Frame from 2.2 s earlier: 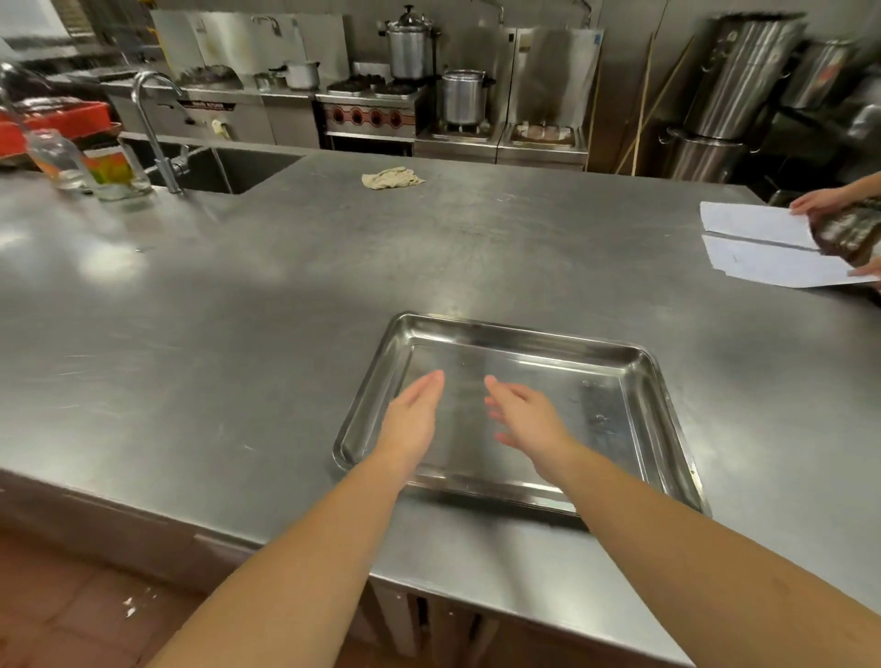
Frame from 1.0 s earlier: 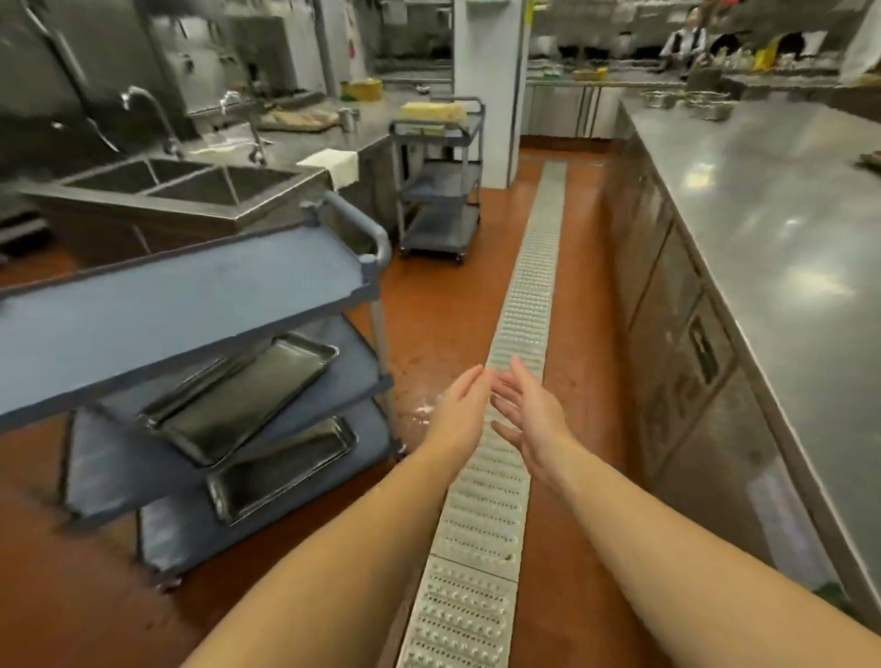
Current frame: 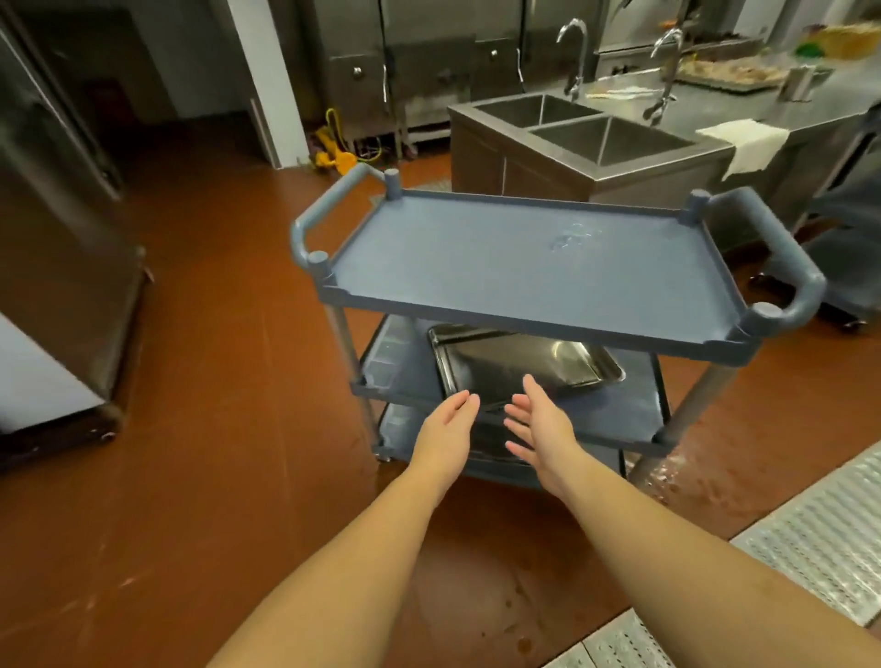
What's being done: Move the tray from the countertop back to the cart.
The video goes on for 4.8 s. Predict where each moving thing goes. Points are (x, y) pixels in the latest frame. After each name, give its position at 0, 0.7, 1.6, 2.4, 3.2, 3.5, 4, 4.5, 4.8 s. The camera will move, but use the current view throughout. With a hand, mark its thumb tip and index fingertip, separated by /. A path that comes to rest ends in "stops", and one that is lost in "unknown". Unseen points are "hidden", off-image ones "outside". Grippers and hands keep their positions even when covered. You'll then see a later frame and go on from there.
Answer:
stainless steel tray: (520, 365) (520, 365) (510, 365) (472, 407) (559, 617) outside outside hidden hidden
left hand: (475, 395)/(471, 386) (434, 358)/(434, 359) (463, 394)/(454, 402) (420, 441)/(412, 444) outside outside outside unknown
right hand: (522, 382)/(511, 393) (478, 357)/(470, 371) (482, 394)/(484, 402) (495, 466)/(490, 463) outside outside unknown

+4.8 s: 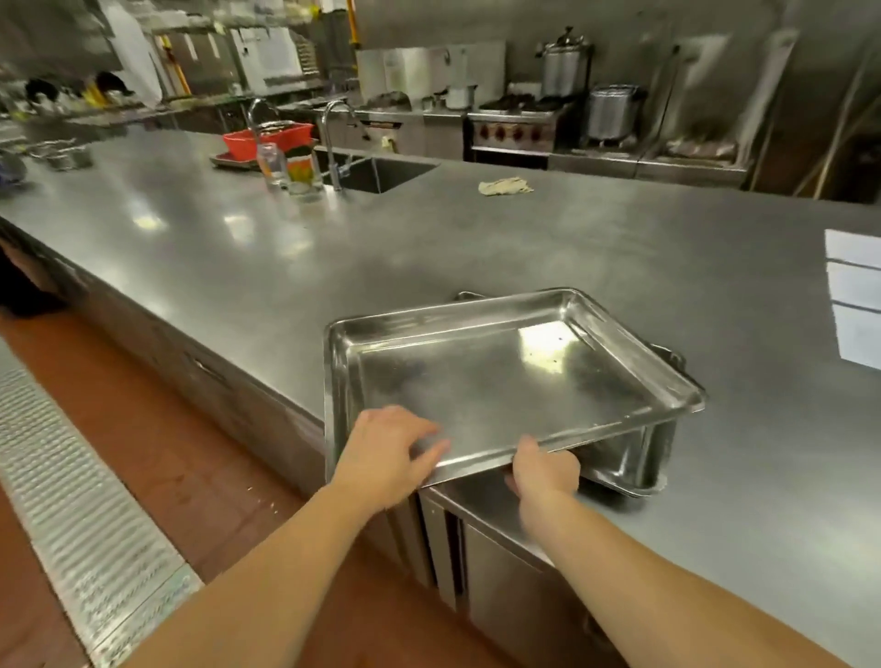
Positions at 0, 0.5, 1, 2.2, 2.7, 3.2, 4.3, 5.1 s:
stainless steel tray: (489, 383) (479, 353) (455, 346) (479, 343) (486, 349) (485, 354) (475, 356) (472, 385)
left hand: (449, 442)/(441, 431) (438, 406)/(436, 407) (423, 388)/(427, 394) (439, 399)/(441, 401) (438, 401)/(442, 404) (428, 399)/(432, 405) (441, 415)/(456, 378) (278, 416)/(280, 410)
right hand: (519, 440)/(526, 449) (498, 415)/(492, 422) (475, 404)/(471, 415) (519, 422)/(524, 430) (536, 444)/(541, 443) (531, 454)/(538, 454) (499, 448)/(519, 432) (299, 403)/(297, 413)

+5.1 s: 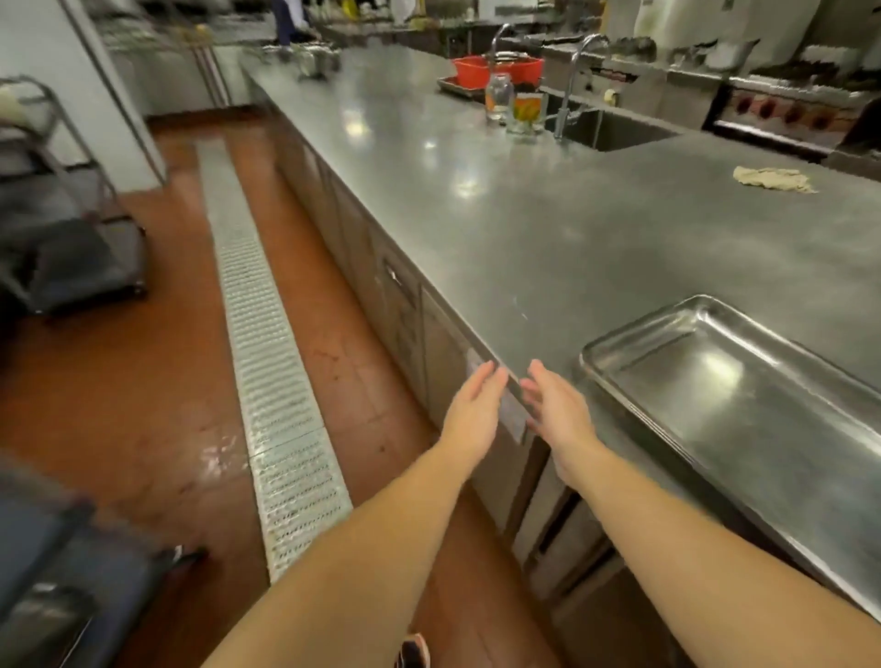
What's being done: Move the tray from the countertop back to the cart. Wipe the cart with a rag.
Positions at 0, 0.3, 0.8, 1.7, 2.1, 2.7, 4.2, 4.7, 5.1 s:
blue-gray three-shelf utility cart: (62, 565) (62, 565) (62, 565) (62, 565) outside outside outside stops
left hand: (507, 371)/(497, 362) (321, 443)/(316, 427) outside unknown
right hand: (527, 365)/(518, 374) (348, 430)/(344, 435) outside unknown

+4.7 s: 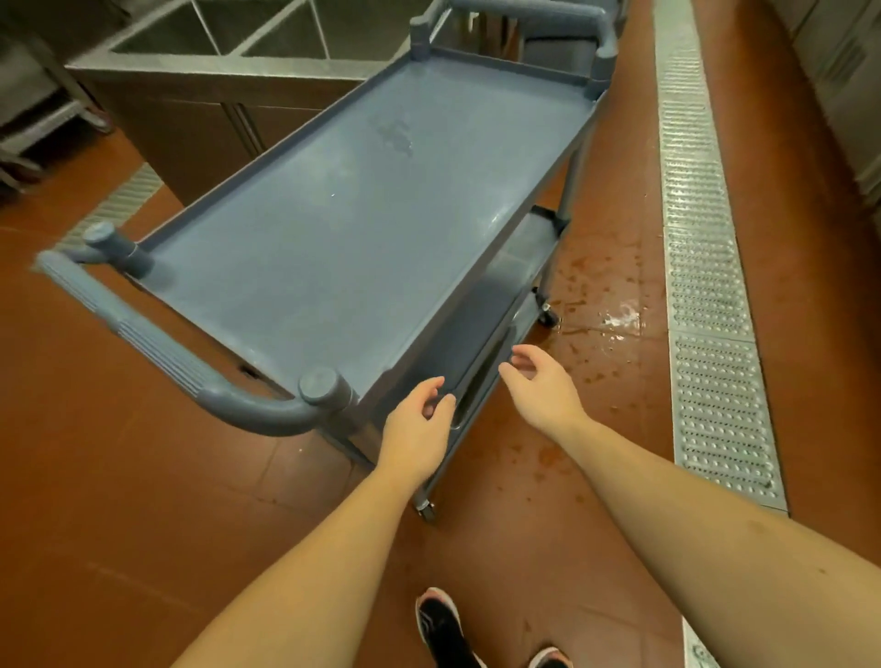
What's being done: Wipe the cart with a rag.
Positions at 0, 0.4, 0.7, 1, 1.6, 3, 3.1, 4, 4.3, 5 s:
stainless steel tray: (482, 379) (482, 379) (482, 379) (482, 379) (456, 363) (471, 370) (477, 368) (668, 360) (768, 380) outside
left hand: (449, 394)/(444, 375) (470, 370)/(460, 351) (501, 390)/(493, 375) (498, 411)/(497, 407) (464, 424)/(458, 421) (470, 413)/(462, 416) (474, 415)/(467, 414) (615, 413)/(604, 408) (670, 425)/(664, 410) outside
right hand: (502, 360)/(510, 344) (527, 349)/(533, 333) (546, 369)/(550, 356) (531, 386)/(534, 375) (499, 395)/(498, 386) (506, 387)/(506, 388) (510, 385)/(511, 388) (714, 397)/(718, 405) (793, 446)/(799, 458) outside

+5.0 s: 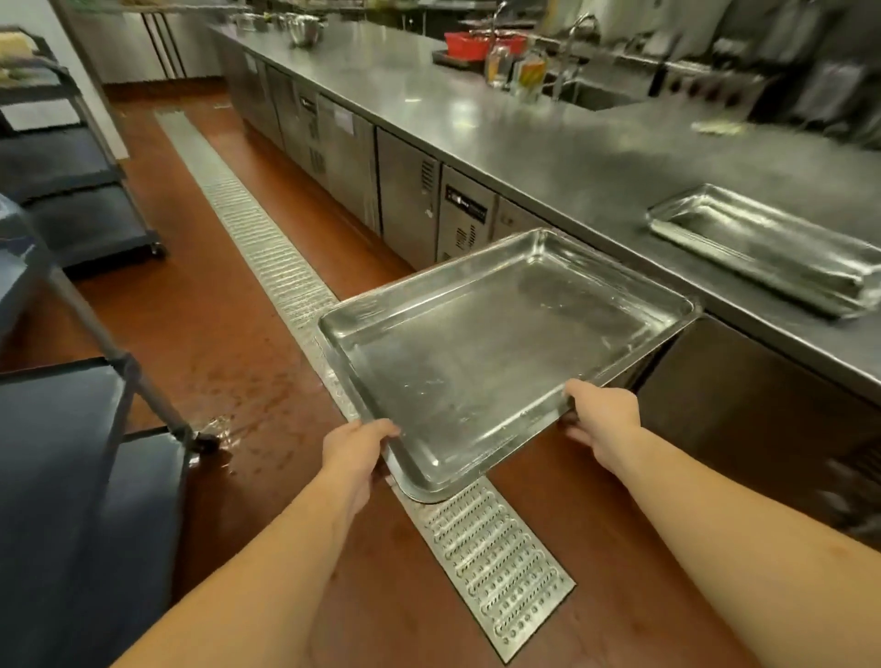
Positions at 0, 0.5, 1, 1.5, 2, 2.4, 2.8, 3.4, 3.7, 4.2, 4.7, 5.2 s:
stainless steel tray: (498, 353) (708, 307) (726, 231) (784, 215) (783, 198) (761, 191) (768, 186) (780, 191) (777, 199) (776, 202) (775, 205) (782, 201)
left hand: (397, 431)/(391, 425) (556, 348)/(549, 345) (599, 249)/(603, 248) (702, 220)/(696, 216) (690, 228)/(708, 231) (681, 223)/(699, 229) (692, 217)/(699, 227) (705, 221)/(696, 227) (701, 232)/(694, 235) (689, 228)/(691, 236) (694, 237)/(700, 242) (670, 170)/(659, 176)
right hand: (563, 392)/(565, 394) (754, 378)/(757, 376) (756, 321)/(761, 316) (764, 278)/(774, 278) (755, 251)/(757, 255) (744, 238)/(733, 249) (777, 246)/(781, 251) (785, 255)/(782, 261) (781, 266)/(777, 271) (765, 272)/(768, 274) (803, 288)/(795, 287) (676, 182)/(675, 184)

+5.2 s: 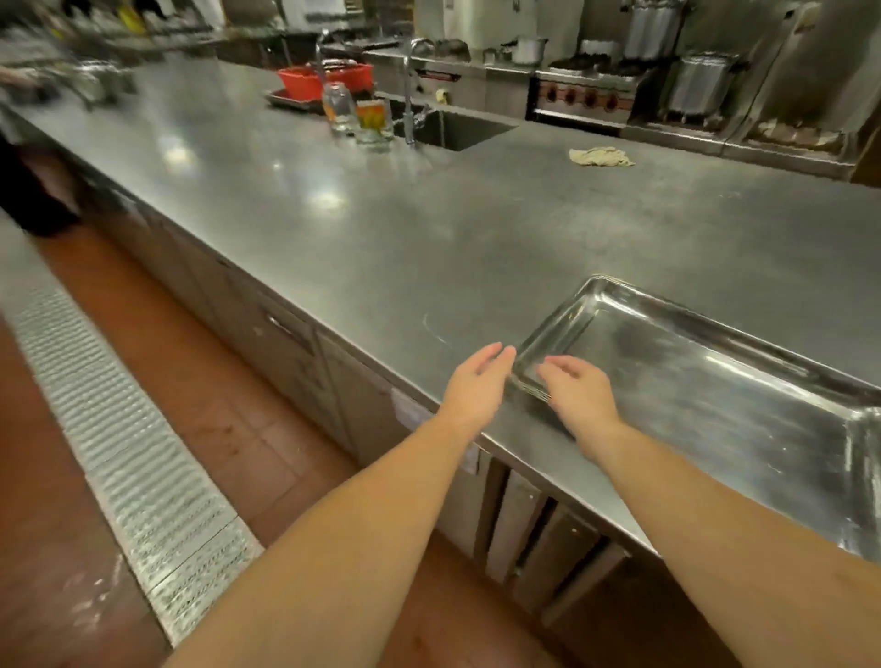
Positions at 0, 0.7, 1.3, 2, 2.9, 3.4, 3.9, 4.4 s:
left hand: (515, 353)/(505, 347) outside unknown
right hand: (534, 364)/(535, 358) outside unknown

